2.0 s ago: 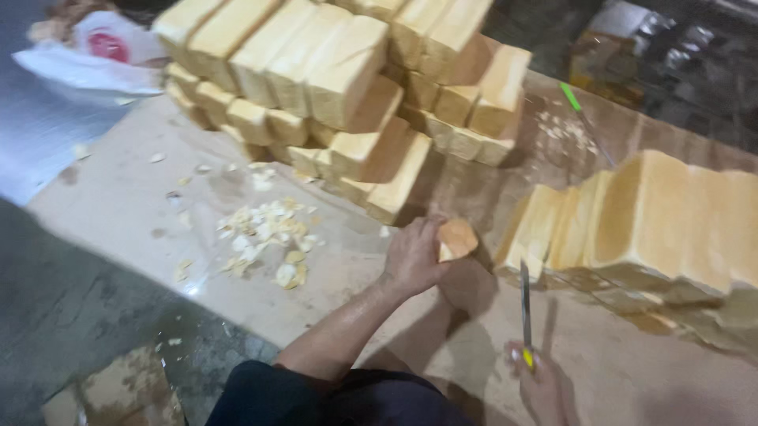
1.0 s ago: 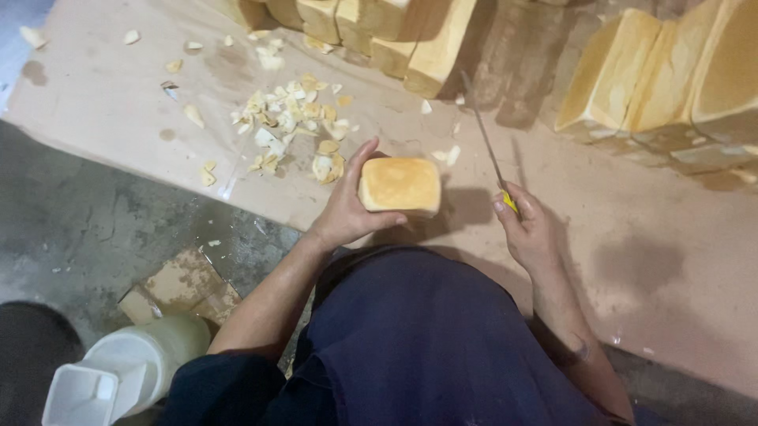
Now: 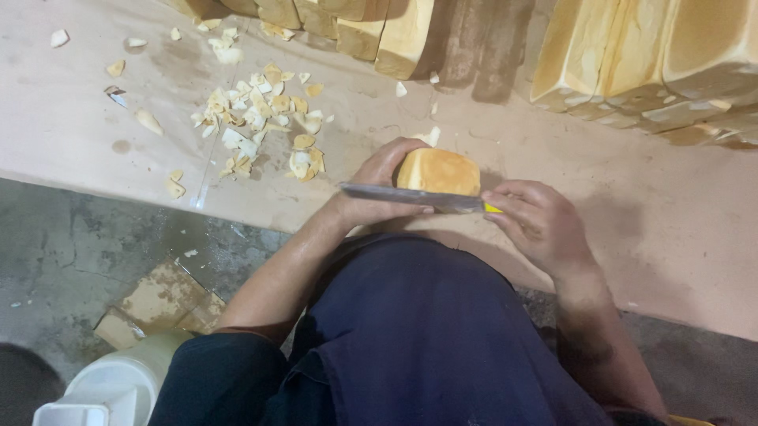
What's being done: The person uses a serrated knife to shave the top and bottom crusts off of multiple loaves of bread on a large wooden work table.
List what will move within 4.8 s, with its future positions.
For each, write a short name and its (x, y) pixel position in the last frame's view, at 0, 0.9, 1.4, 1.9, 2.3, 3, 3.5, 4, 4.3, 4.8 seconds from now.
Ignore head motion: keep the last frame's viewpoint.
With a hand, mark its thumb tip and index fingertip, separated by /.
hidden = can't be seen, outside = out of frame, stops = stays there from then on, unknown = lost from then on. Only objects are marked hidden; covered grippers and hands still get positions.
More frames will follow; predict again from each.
serrated knife with yellow and green handle: (438, 200) (423, 187) (408, 181) (460, 174) (454, 185) (496, 142) (539, 126) (563, 113) (502, 184) (430, 208)
golden bread loaf: (439, 176) (392, 158) (388, 163) (403, 183) (404, 190) (401, 216) (532, 206) (443, 185) stops
left hand: (432, 214)/(429, 148) (391, 196)/(375, 133) (386, 200)/(367, 138) (385, 210)/(380, 169) (384, 202)/(379, 192) (454, 260)/(487, 216) (518, 248)/(539, 177) (417, 224)/(414, 151) (423, 220)/(417, 148) (429, 220)/(423, 155)
right hand: (486, 217)/(485, 198) (465, 205)/(466, 185) (466, 194)/(464, 176) (441, 200)/(446, 179) (447, 191)/(447, 182) (482, 178)/(468, 170) (528, 171)/(507, 162) (529, 165)/(512, 148) (498, 204)/(513, 159) (479, 228)/(469, 206)

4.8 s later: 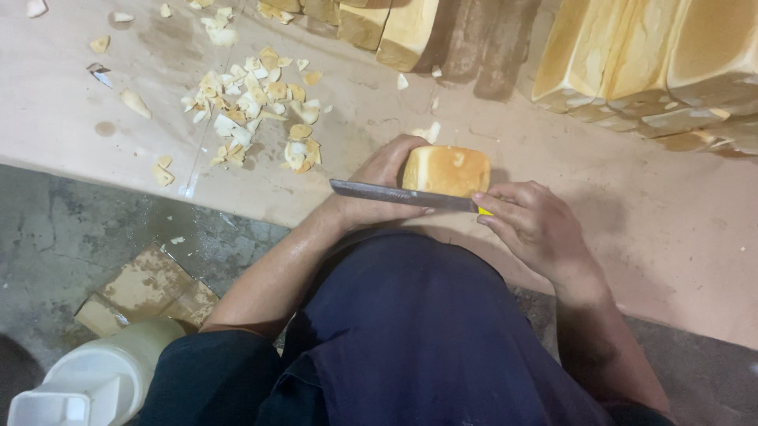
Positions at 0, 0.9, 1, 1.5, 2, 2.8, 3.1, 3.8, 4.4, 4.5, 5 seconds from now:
serrated knife with yellow and green handle: (432, 200) (465, 158) (515, 140) (449, 183) (427, 171) (440, 148) (433, 156) (429, 169) (451, 117) (520, 129) (542, 151)
golden bread loaf: (447, 174) (430, 179) (417, 170) (418, 175) (425, 189) (435, 240) (484, 227) (404, 187) (483, 217) (534, 182) (524, 139)
left hand: (431, 213)/(429, 145) (418, 207)/(413, 141) (404, 205)/(393, 139) (397, 209)/(389, 149) (400, 219)/(395, 160) (430, 224)/(423, 199) (417, 164)/(420, 155) (365, 149)/(364, 140) (413, 157)/(398, 94) (435, 167)/(407, 93) (446, 136)/(449, 114)
right hand: (481, 223)/(473, 200) (509, 190)/(510, 175) (540, 180)/(546, 161) (491, 203)/(489, 181) (481, 191)/(479, 168) (465, 196)/(463, 182) (457, 196)/(453, 188) (440, 209)/(441, 198) (453, 173)/(437, 185) (492, 179)/(474, 161) (494, 189)/(495, 165)

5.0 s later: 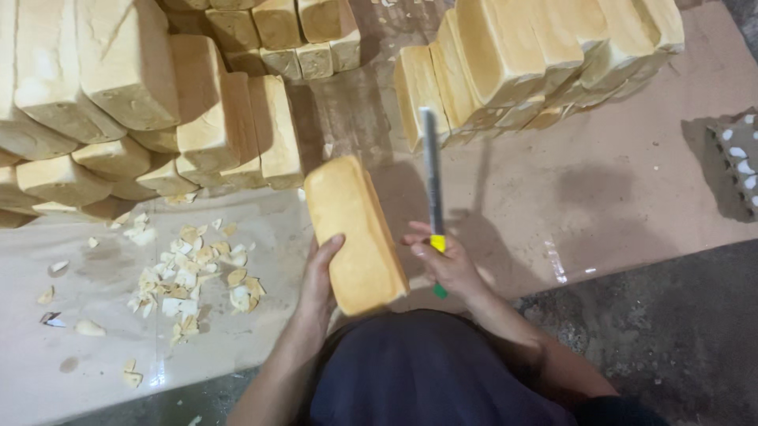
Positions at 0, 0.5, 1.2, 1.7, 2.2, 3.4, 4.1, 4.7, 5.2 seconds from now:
serrated knife with yellow and green handle: (435, 201) (551, 233) (536, 224) (535, 208) (502, 220) (519, 226) (500, 223) (475, 214) (451, 203)
golden bread loaf: (355, 234) (449, 56) (458, 55) stops
golden bread loaf: (275, 128) (275, 128) (275, 128) (275, 128) (275, 128) (305, 104) (317, 102) (388, 166) (363, 215)
left hand: (340, 239)/(345, 217) (450, 70)/(427, 60) (367, 197)/(332, 182) (369, 223)/(356, 202) (405, 242)/(390, 210) (333, 151)/(280, 164) (333, 135)/(290, 150) (350, 189)/(329, 134) (382, 247)/(343, 177)
right hand: (415, 250)/(410, 229) (518, 262)/(518, 247) (516, 264)/(511, 253) (498, 245)/(495, 235) (479, 259)/(476, 250) (497, 261)/(493, 252) (483, 258)/(480, 252) (474, 253)/(474, 235) (471, 240)/(467, 216)

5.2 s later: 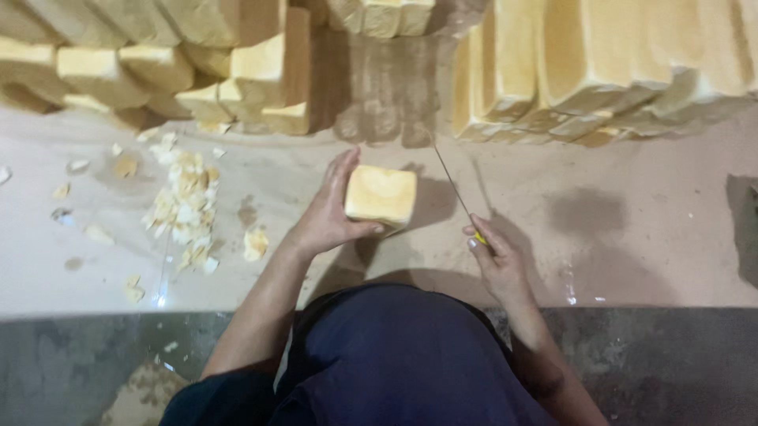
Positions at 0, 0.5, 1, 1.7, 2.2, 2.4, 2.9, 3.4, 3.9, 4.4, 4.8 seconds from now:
serrated knife with yellow and green handle: (461, 201) (402, 224) (427, 214) (372, 209) (392, 203) (438, 183) (446, 174) (430, 179) (428, 185) (486, 185) (452, 169)
golden bread loaf: (380, 198) (360, 201) (370, 196) (336, 220) (334, 233) (320, 230) (430, 236) (423, 248) (432, 244) (448, 219) (394, 210)
left hand: (382, 230)/(359, 149) (388, 235)/(376, 174) (380, 234)/(368, 173) (368, 250)/(355, 187) (372, 256)/(359, 195) (364, 255)/(345, 191) (383, 258)/(388, 230) (382, 228)/(381, 223) (410, 274)/(422, 199) (375, 255)/(363, 176) (394, 251)/(378, 186)
right hand: (470, 243)/(474, 218) (444, 239)/(437, 221) (462, 231)/(457, 215) (422, 223)/(412, 207) (436, 217)/(427, 200) (473, 212)/(470, 197) (427, 213)/(422, 206) (426, 221)/(418, 214) (427, 212)/(420, 213) (473, 214)/(453, 197) (441, 202)/(431, 200)

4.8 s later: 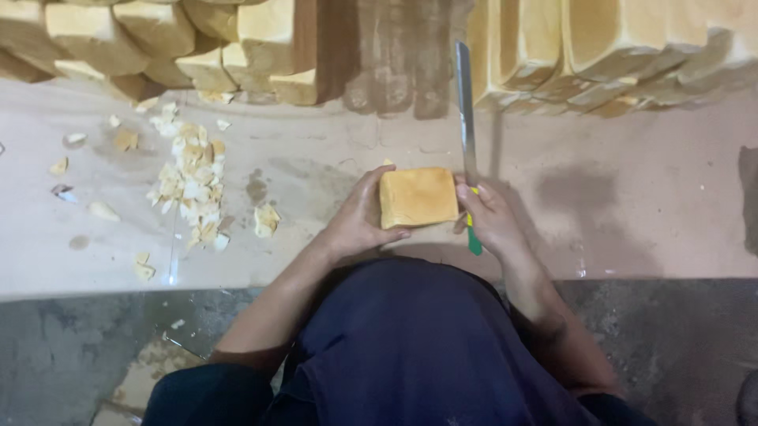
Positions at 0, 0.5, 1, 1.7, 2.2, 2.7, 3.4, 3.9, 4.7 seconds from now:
serrated knife with yellow and green handle: (469, 148) (422, 212) (537, 196) (530, 205) (526, 210) (506, 210) (493, 186) (436, 203) (433, 185)
golden bread loaf: (418, 196) (407, 198) (443, 101) outside (576, 38) stops
pale golden bread loaf: outside outside outside outside outside outside (454, 182) (441, 194) (385, 198)
left hand: (408, 234)/(392, 166) (397, 236)/(387, 173) (431, 82)/(439, 74) outside outside outside (421, 221)/(435, 154) (431, 230)/(419, 166) (394, 227)/(374, 172)
right hand: (457, 184)/(445, 181) (466, 232)/(457, 214) (541, 243)/(543, 226) (567, 268)/(569, 255) (535, 249)/(534, 235) (520, 248)/(520, 233) (507, 228)/(509, 210) (483, 223)/(476, 204) (471, 207)/(470, 198)

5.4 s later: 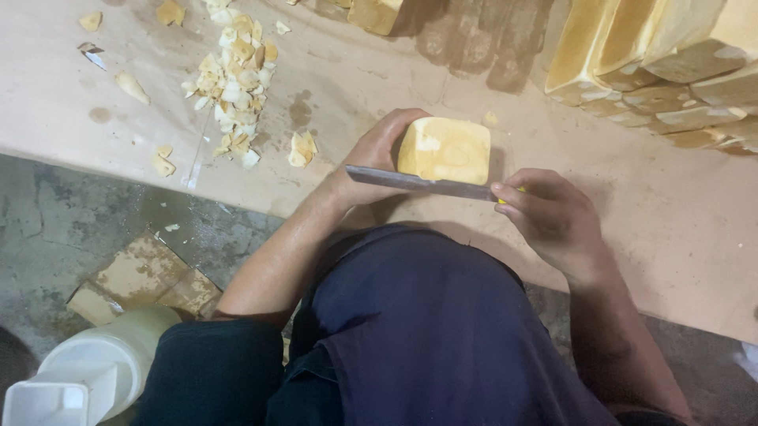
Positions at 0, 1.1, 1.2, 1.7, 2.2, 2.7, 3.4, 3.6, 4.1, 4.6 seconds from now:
serrated knife with yellow and green handle: (448, 188) (498, 137) (505, 142) (431, 160) (512, 118) (501, 109) (449, 191) (442, 180) (432, 168) (458, 155)
pale golden bread loaf: (445, 153) (429, 157) (412, 149) (405, 155) (407, 140) (407, 159) (431, 154) (430, 152) (426, 156) (421, 159)
left hand: (433, 185)/(429, 116) (420, 194)/(414, 124) (407, 190)/(395, 117) (398, 196)/(388, 125) (397, 188)/(373, 98) (404, 212)/(417, 132) (422, 189)/(408, 112) (423, 189)/(407, 113) (426, 191)/(407, 119) (421, 189)/(403, 130)
right hand: (495, 207)/(492, 188) (536, 171)/(537, 156) (537, 177)/(541, 159) (483, 183)/(478, 162) (510, 168)/(507, 158) (485, 135)/(459, 131) (486, 198)/(486, 161) (483, 201)/(483, 168) (477, 180)/(471, 163) (486, 164)/(480, 144)

